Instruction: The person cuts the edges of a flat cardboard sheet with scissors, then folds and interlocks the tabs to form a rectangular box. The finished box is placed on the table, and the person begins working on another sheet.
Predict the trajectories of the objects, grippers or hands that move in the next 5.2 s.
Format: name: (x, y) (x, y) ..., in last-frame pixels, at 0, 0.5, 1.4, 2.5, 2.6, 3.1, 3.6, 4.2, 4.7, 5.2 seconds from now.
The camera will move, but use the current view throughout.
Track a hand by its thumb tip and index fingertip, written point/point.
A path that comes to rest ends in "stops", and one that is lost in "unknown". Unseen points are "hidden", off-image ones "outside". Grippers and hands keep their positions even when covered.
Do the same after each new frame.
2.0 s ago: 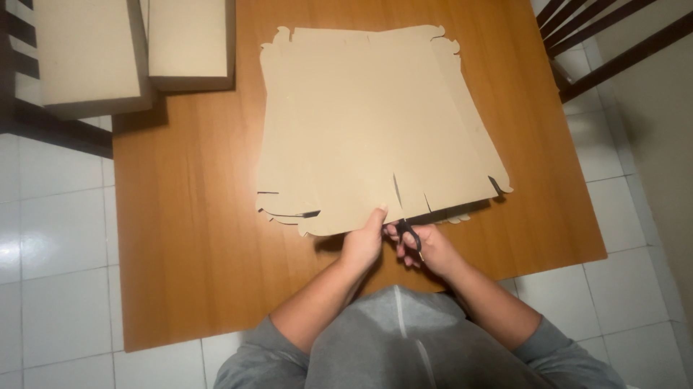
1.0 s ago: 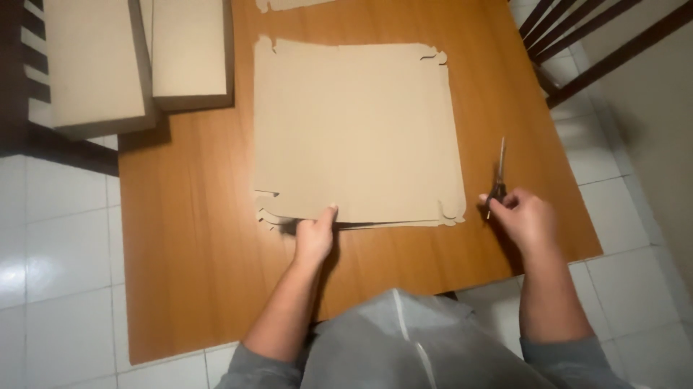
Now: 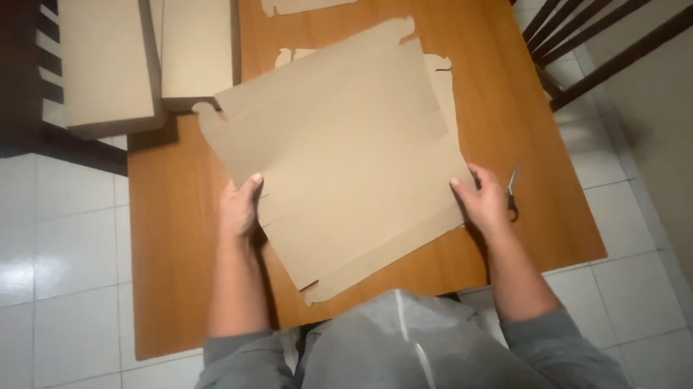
die-cut cardboard box sheet: (341, 162) (347, 164) (376, 147) (358, 175) (359, 175) (358, 171) (374, 154) (369, 153) (365, 144) (361, 143)
flat cardboard template sheet: (341, 159) (347, 162) (375, 144) (501, 63) stops
left hand: (257, 178)/(256, 161) (264, 174)/(261, 163) (260, 175)/(274, 174) (279, 202)/(249, 182) (282, 211)/(257, 181) (265, 203)/(259, 191) (283, 189)/(270, 173) (354, 240)/(358, 229) (375, 207)/(361, 204) (323, 216)/(313, 197)
right hand: (453, 182)/(466, 167) (466, 186)/(478, 170) (493, 175)/(492, 169) (514, 146)/(511, 145) (502, 158)/(507, 152) (426, 217)/(406, 204) (447, 208)/(426, 191) (411, 222)/(407, 210) (380, 202)/(402, 199) (430, 185)/(427, 178)

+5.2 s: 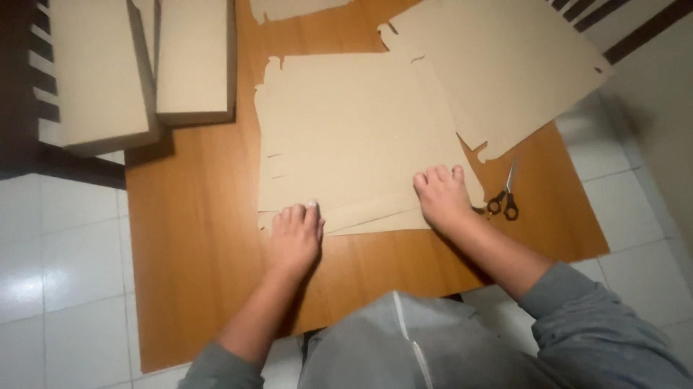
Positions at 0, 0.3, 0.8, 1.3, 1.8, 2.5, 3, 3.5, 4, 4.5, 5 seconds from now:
die-cut cardboard box sheet: (357, 149) (356, 150) (355, 152) (343, 170) (342, 172) (351, 167) (362, 199) (370, 169) (375, 173) (384, 173) (388, 177)
left hand: (323, 221)/(313, 203) (299, 228)/(300, 208) (389, 197)/(384, 189) (370, 227)/(356, 212) (373, 230)/(361, 216) (345, 247)/(333, 245) (306, 304)/(310, 298) (302, 180)/(249, 146) (305, 197)/(271, 174) (338, 198)/(321, 169) (342, 203)/(316, 169)
right hand: (428, 188)/(424, 181) (450, 187)/(442, 177) (432, 189)/(437, 176) (437, 231)/(441, 222) (440, 212)/(449, 204) (465, 210)/(469, 210) (484, 223)/(475, 203) (457, 164)/(457, 154) (453, 158)/(451, 151) (453, 160)/(453, 150) (457, 162)/(453, 155)

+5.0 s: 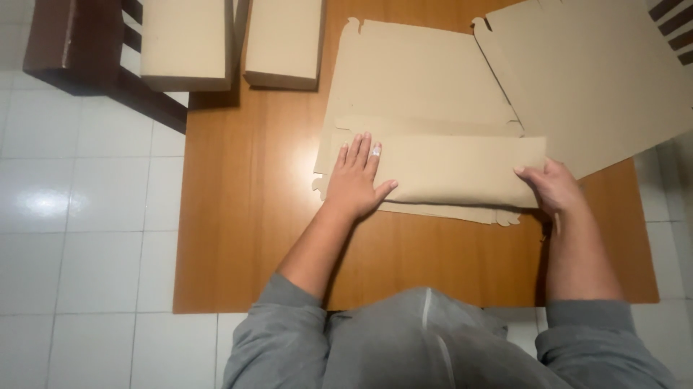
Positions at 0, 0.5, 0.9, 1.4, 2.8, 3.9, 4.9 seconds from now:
die-cut cardboard box sheet: (444, 168) (441, 166) (443, 168) (437, 158) (431, 165) (451, 147) (446, 156)
left hand: (395, 182)/(376, 144) (399, 190)/(377, 144) (402, 195)/(377, 145) (401, 197)/(376, 141) (339, 180)/(329, 156) (358, 176)/(335, 147) (394, 178)/(382, 147)
right hand: (517, 168)/(514, 161) (518, 167)/(515, 162) (529, 168)/(561, 152) (393, 236)/(413, 190) (502, 204)/(546, 178) (543, 186)/(540, 184) (531, 171)/(529, 166)

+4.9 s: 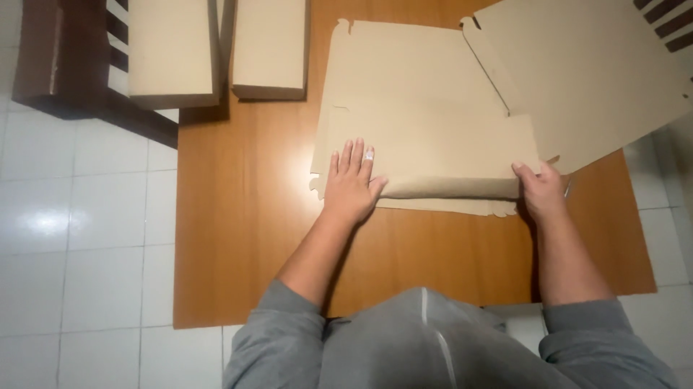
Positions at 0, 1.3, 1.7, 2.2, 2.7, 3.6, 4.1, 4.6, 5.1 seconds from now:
die-cut cardboard box sheet: (433, 155) (440, 149) (455, 168) (457, 176) (462, 173) (458, 172) (460, 160) (455, 163) (448, 169)
left hand: (382, 178)/(370, 148) (394, 186)/(362, 153) (413, 198)/(403, 170) (418, 200)/(417, 176) (419, 200)/(417, 172) (416, 199)/(405, 166) (425, 206)/(405, 164) (422, 210)/(402, 163) (399, 205)/(387, 169)
right hand: (517, 165)/(515, 161) (521, 163)/(519, 160) (549, 178)/(546, 175) (548, 180)/(544, 177) (556, 187)/(553, 181) (545, 177)/(542, 171) (432, 241)/(443, 204) (426, 253)/(450, 211) (462, 245)/(491, 211)

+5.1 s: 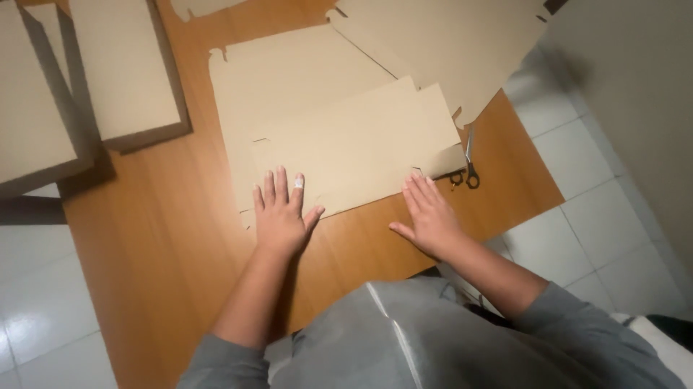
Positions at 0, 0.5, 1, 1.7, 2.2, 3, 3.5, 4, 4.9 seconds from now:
die-cut cardboard box sheet: (355, 157) (353, 159) (358, 152) (359, 151) (352, 161) (340, 142) (324, 54) (288, 102) (304, 154)
left hand: (321, 207)/(298, 176) (319, 208)/(295, 175) (300, 213)/(286, 184) (296, 212)/(283, 184) (346, 215)/(325, 179) (301, 166)/(306, 154) (285, 157)/(290, 150) (268, 184)/(209, 182) (317, 236)/(310, 240)
right hand: (392, 224)/(407, 183) (393, 224)/(413, 175) (420, 209)/(446, 164) (333, 245)/(333, 194) (438, 154)/(457, 135) (424, 137)/(419, 123) (365, 117)/(363, 88) (358, 123)/(358, 106) (344, 225)/(357, 222)

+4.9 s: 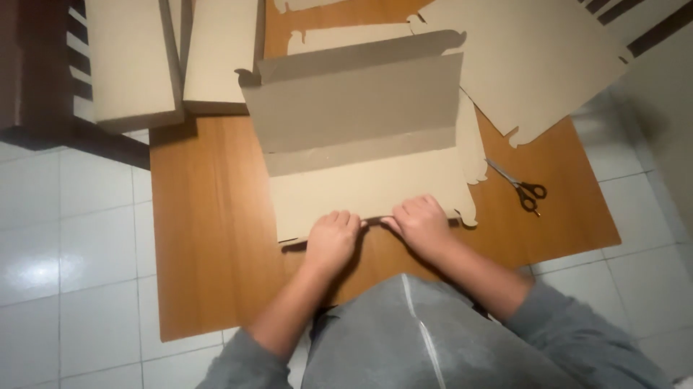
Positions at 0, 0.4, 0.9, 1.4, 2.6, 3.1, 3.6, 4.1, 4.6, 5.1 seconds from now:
die-cut cardboard box sheet: (363, 146) (362, 149) (359, 145) (354, 149) (371, 150) (414, 161) (401, 150) (397, 144) stops
left hand: (359, 226)/(352, 228) (363, 217)/(349, 198) (311, 218)/(299, 193) (391, 216)/(392, 205) (386, 221)/(382, 194) (364, 223)/(365, 221) (334, 249)/(337, 227) (352, 229)/(334, 231) (354, 221)/(344, 206) (385, 205)/(378, 202)
right hand: (387, 220)/(401, 219) (374, 214)/(393, 203) (440, 193)/(431, 183) (462, 191)/(457, 183) (464, 198)/(457, 170) (458, 214)/(448, 204) (390, 238)/(383, 225) (384, 225)/(395, 219) (381, 213)/(390, 199) (405, 219)/(410, 200)

